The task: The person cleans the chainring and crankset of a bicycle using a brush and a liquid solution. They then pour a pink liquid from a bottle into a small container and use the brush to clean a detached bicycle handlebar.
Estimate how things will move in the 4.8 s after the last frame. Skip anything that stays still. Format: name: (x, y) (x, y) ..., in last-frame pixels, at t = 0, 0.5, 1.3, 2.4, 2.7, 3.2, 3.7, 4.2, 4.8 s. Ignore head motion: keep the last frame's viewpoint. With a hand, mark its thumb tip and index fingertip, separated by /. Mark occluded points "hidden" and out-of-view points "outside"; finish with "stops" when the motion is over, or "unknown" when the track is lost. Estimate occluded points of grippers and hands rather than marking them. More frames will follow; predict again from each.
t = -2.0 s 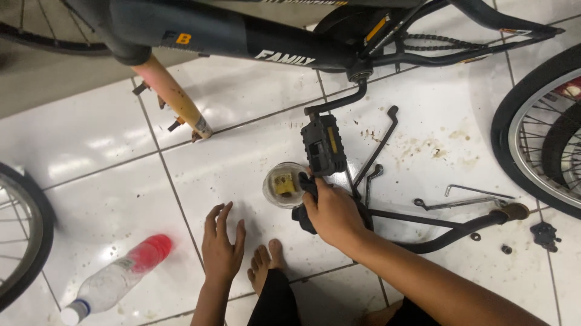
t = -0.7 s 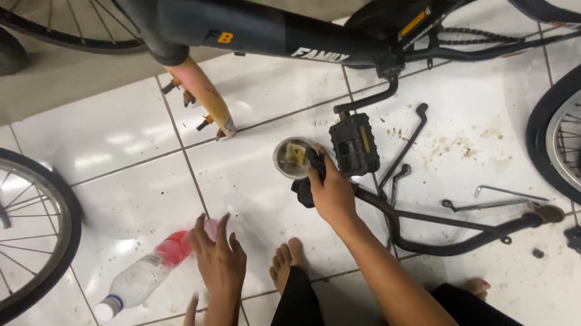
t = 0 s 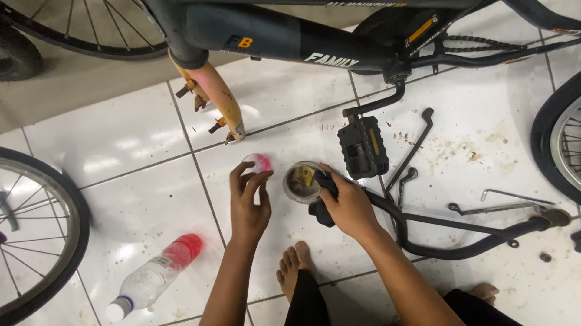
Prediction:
clear jar with yellow sponge: (302, 181) (271, 205) (257, 234) (246, 262) (230, 296) outside hidden hidden hidden
small clear cup with pink liquid: (257, 168) (270, 162) (270, 162) (270, 162) (274, 165) (278, 171) (276, 173) (288, 183) (288, 183)
wooden-handled paintbrush: hidden (203, 235) (203, 235) (203, 235) (203, 235) (203, 235) (203, 235) (203, 235) (206, 217)
black cloth rag: (322, 201) (316, 209) (314, 194) (297, 186) (295, 193) (295, 193) (295, 193) (300, 199) (304, 213)
left hand: (259, 184)/(270, 173) (272, 183)/(282, 176) (242, 236)/(244, 224) (268, 273)/(252, 253) (250, 308)/(230, 284) (295, 267)/(287, 261) (235, 313)/(226, 297) (303, 192)/(272, 159) (242, 220)/(220, 206)
right hand: (323, 189)/(321, 164) (309, 195)/(306, 173) (305, 178)/(318, 188) (288, 190)/(281, 169) (293, 184)/(286, 174) (297, 184)/(293, 180) (295, 185)/(289, 177) (300, 209)/(304, 173) (287, 211)/(306, 168)

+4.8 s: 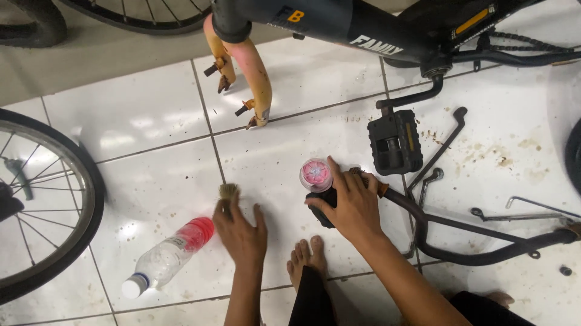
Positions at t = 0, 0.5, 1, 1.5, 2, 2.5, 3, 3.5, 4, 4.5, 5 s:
small clear cup with pink liquid: (316, 175) (316, 175) (316, 175) (319, 176) (335, 186) (409, 210) outside outside (577, 314) (549, 292) (561, 292)
wooden-handled paintbrush: (230, 201) (251, 206) (311, 186) (350, 182) (364, 186) (523, 227) outside outside outside outside outside
left hand: (257, 207)/(236, 191) (258, 211)/(221, 188) (315, 194)/(270, 163) (331, 195)/(300, 156) (341, 197)/(327, 165) (411, 228)/(398, 182) outside outside/(576, 309) outside (553, 308)/(574, 277) (571, 323)/outside
right hand: (306, 201)/(330, 159) (308, 207)/(335, 163) (327, 216)/(321, 189) (357, 206)/(346, 184) (365, 202)/(352, 187) (450, 247)/(429, 207) outside outside outside outside outside

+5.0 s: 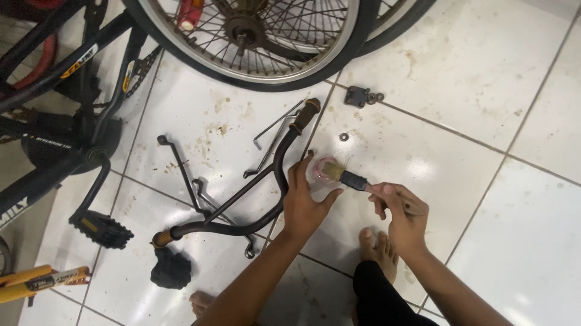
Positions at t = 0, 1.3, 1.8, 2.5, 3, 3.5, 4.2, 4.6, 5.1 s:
wooden-handled paintbrush: (366, 187) (372, 163) (372, 157) (360, 161) stops
plastic bottle of pink liquid: outside outside outside outside outside outside outside outside (165, 283)
white bottle cap: outside outside outside outside outside outside outside outside (100, 316)
black cloth rag: (171, 269) (171, 269) (171, 269) (171, 269) (171, 269) (171, 269) (168, 266) (170, 261) (184, 262)
left hand: (341, 189)/(310, 154) (381, 170)/(380, 171) (364, 216)/(365, 203) (233, 258)/(230, 234) (167, 313)/(168, 293) outside outside outside (193, 280)/(164, 278)
right hand: (390, 185)/(374, 188) (383, 189)/(385, 175) (373, 180)/(379, 170) (234, 232)/(231, 210) (168, 302)/(134, 277) (166, 285)/(132, 266) (180, 274)/(167, 257) (184, 267)/(171, 251) (193, 276)/(180, 243)

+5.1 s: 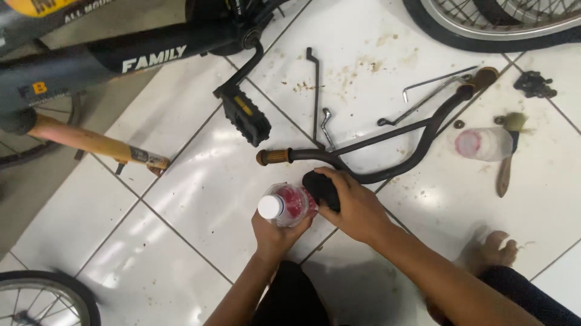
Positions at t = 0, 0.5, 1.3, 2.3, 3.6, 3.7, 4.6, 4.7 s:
plastic bottle of pink liquid: (287, 204) (444, 165) outside outside stops
white bottle cap: (269, 207) outside outside outside stops
black cloth rag: (322, 188) (505, 193) outside outside outside stops
left hand: (313, 211)/(285, 199) (466, 214)/(457, 181) outside outside outside outside (530, 288)/(540, 258) (539, 296)/(547, 269)
right hand: (322, 206)/(319, 168) (501, 210)/(515, 167) outside outside outside outside outside outside

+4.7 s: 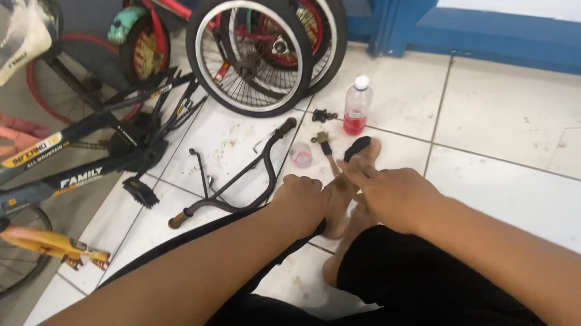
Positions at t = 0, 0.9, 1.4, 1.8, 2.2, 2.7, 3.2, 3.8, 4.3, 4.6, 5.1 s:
plastic bottle of pink liquid: (357, 107) (357, 107) (357, 107) (362, 107) (363, 117) (354, 118) (343, 138) (329, 161) (334, 167) stops
white bottle cap: (362, 82) (362, 82) (362, 82) (368, 79) (368, 97) (355, 95) (336, 107) (311, 133) (307, 137) stops
left hand: (317, 209)/(319, 191) (326, 160)/(324, 162) (356, 94)/(350, 81) (365, 81)/(366, 71) (361, 96)/(370, 81) (358, 96)/(356, 79) (339, 108)/(336, 95) (316, 131)/(303, 126) (303, 139)/(311, 126) (306, 141)/(308, 131) (306, 140)/(306, 126)
right hand: (368, 199)/(347, 168) (333, 160)/(331, 138) (366, 124)/(393, 100) (347, 114)/(382, 88) (347, 116)/(373, 98) (342, 123)/(362, 97) (334, 138)/(353, 111) (316, 162)/(330, 135) (317, 170)/(331, 140) stops

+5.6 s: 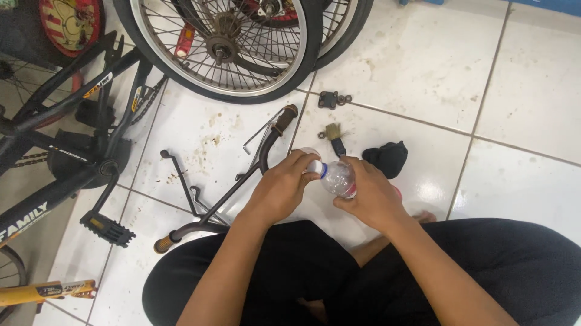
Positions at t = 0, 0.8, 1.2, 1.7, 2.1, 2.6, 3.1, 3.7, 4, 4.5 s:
plastic bottle of pink liquid: (352, 182) (369, 177) (370, 176) (370, 175) stops
left hand: (319, 172)/(320, 158) (287, 185)/(279, 177) (285, 192)/(278, 183) (289, 198)/(284, 197) (290, 200)/(288, 202) (285, 204)/(284, 208) stops
right hand: (330, 198)/(343, 160) (343, 190)/(354, 155) (341, 184)/(350, 151) (343, 182)/(350, 150) stops

